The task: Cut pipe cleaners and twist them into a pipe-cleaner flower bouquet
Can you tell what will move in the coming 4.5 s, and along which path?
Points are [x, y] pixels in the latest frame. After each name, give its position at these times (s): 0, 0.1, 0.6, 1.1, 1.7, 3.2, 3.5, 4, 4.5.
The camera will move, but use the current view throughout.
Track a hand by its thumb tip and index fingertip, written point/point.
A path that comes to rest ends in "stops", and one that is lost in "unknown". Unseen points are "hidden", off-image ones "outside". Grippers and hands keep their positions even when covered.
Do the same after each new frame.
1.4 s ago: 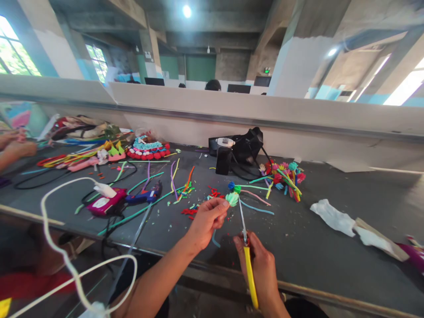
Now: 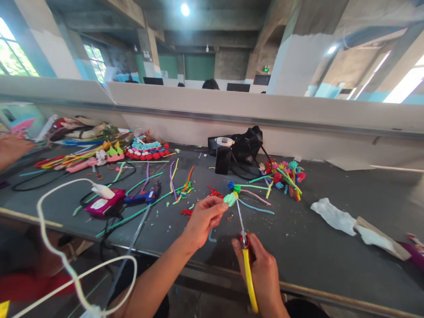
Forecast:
left hand: [229, 205]/[223, 210] [229, 206]/[223, 211] [230, 203]/[226, 210] [228, 198]/[222, 208] [226, 201]/[223, 201] [228, 202]/[225, 209] [229, 205]/[226, 210] [234, 209]/[229, 215] [234, 209]/[230, 214]

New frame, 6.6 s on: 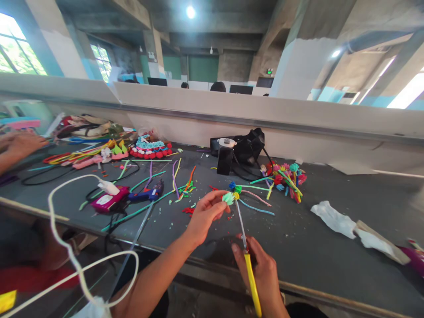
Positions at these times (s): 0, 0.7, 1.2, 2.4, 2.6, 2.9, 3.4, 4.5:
scissors with yellow and red handles: [246, 253] [247, 250] [250, 247] [246, 251] [246, 251] [247, 250] [247, 251] [269, 245]
mint pipe-cleaner flower with blue stem: [227, 201] [231, 203] [234, 203] [230, 202] [231, 203] [232, 204] [233, 206] [245, 229]
left hand: [227, 202]/[230, 195] [235, 210]/[233, 198] [235, 208]/[234, 200] [232, 205]/[231, 201] [233, 207]/[232, 202] [234, 208]/[232, 203] [235, 209]/[232, 206] [246, 226]/[247, 229]
right hand: [235, 246]/[236, 241] [237, 243]/[237, 240] [239, 240]/[237, 242] [236, 245]/[236, 244] [236, 243]/[236, 244] [236, 243]/[237, 244] [237, 242]/[237, 245] [254, 238]/[254, 231]

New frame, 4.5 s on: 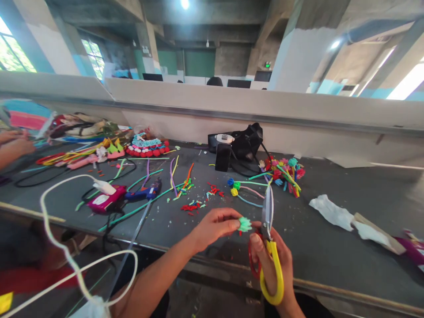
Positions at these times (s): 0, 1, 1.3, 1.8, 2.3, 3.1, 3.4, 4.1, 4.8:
scissors with yellow and red handles: [268, 241] [250, 260] [250, 259] [251, 261] [250, 261] stops
mint pipe-cleaner flower with blue stem: [243, 225] [224, 201] [226, 203] [227, 205] [224, 201] [225, 205] [225, 207] [216, 203] [221, 210]
left hand: [244, 223]/[245, 225] [223, 198]/[227, 205] [227, 203]/[231, 206] [226, 204]/[232, 206] [223, 196]/[224, 208] [224, 198]/[216, 213] [224, 199]/[215, 214] [217, 191]/[216, 210] [224, 197]/[217, 215]
right hand: [252, 234]/[252, 227] [234, 258]/[234, 256] [235, 254]/[235, 255] [241, 257]/[232, 268] unknown

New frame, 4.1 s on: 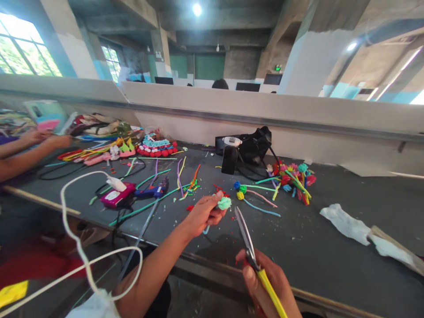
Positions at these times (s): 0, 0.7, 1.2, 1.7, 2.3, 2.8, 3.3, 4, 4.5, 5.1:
scissors with yellow and red handles: [258, 269] [256, 269] [255, 259] [275, 219] [288, 211] [282, 212] [269, 230] [290, 242] stops
mint pipe-cleaner flower with blue stem: [223, 205] [228, 212] [232, 207] [232, 199] [238, 200] [247, 211] [231, 193] [239, 203] [217, 189] [188, 177]
left hand: [224, 193]/[222, 212] [231, 199]/[223, 217] [229, 202]/[231, 215] [231, 195]/[235, 211] [236, 203]/[242, 212] [243, 212]/[244, 223] [232, 199]/[237, 205] [245, 212]/[248, 211] [217, 185]/[220, 191] [192, 173]/[195, 180]
right hand: [244, 267]/[238, 266] [241, 265]/[237, 270] [256, 254]/[240, 263] [255, 214]/[260, 203] [267, 205]/[273, 199] [264, 207]/[268, 197] [266, 234]/[266, 224] [245, 226]/[241, 221] [227, 230]/[221, 241] [247, 232]/[243, 235]

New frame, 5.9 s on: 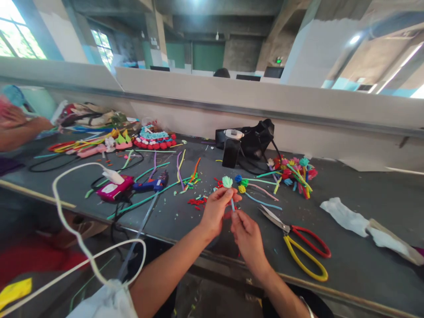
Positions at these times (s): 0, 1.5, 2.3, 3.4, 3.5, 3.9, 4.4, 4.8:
mint pipe-cleaner flower with blue stem: [229, 187] [226, 188] [223, 182] [206, 169] [217, 174] [242, 187] [255, 185] [264, 192]
yellow pipe-cleaner flower with blue stem: [243, 191] [239, 179] [229, 181] [213, 167] [226, 174] [254, 191] [267, 190] [275, 196]
green pipe-cleaner flower with pink stem: [246, 183] [241, 173] [229, 172] [220, 162] [234, 170] [262, 188] [275, 187] [285, 198]
left hand: [235, 190]/[237, 193] [232, 190]/[234, 194] [233, 188]/[237, 189] [215, 173]/[216, 184] [225, 181]/[225, 192] [249, 200]/[243, 212] [250, 202]/[249, 213] [256, 209]/[253, 222]
right hand: [232, 213]/[226, 222] [252, 189]/[250, 192] [231, 197]/[224, 191] [229, 210]/[225, 218] [238, 199]/[234, 197] [243, 193]/[243, 203] [254, 190]/[252, 199] [255, 193]/[254, 191]

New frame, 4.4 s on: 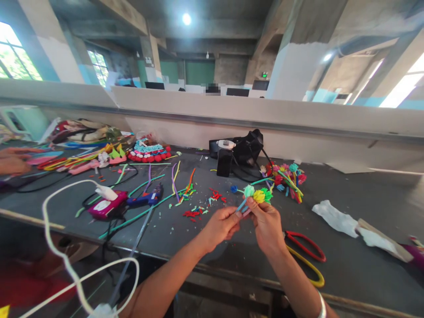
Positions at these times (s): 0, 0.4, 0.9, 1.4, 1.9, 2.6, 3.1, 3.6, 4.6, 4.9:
mint pipe-cleaner flower with blue stem: [248, 193] [256, 200] [255, 203] [229, 185] [220, 182] [247, 195] [257, 198] [259, 188] [255, 187] [261, 189]
yellow pipe-cleaner flower with blue stem: [258, 198] [266, 204] [265, 208] [236, 185] [254, 194] [228, 192] [248, 187] [238, 189] [242, 188] [251, 190]
green pipe-cleaner flower with pink stem: [266, 195] [275, 205] [275, 211] [250, 188] [267, 199] [258, 203] [268, 206] [276, 203] [267, 203] [268, 205]
left hand: [244, 212]/[244, 222] [249, 217]/[248, 231] [248, 217]/[248, 230] [237, 204]/[237, 216] [227, 198]/[233, 198] [232, 213]/[233, 192] [235, 206]/[237, 216] [242, 213]/[243, 225] [243, 212]/[241, 224] [244, 215]/[241, 226]
right hand: [247, 199]/[246, 207] [248, 201]/[247, 199] [275, 193]/[272, 194] [257, 198]/[248, 200] [242, 204]/[242, 207] [233, 207]/[234, 216] [239, 202]/[237, 210] [247, 198]/[241, 200] [240, 202]/[226, 205] [242, 203]/[233, 207]

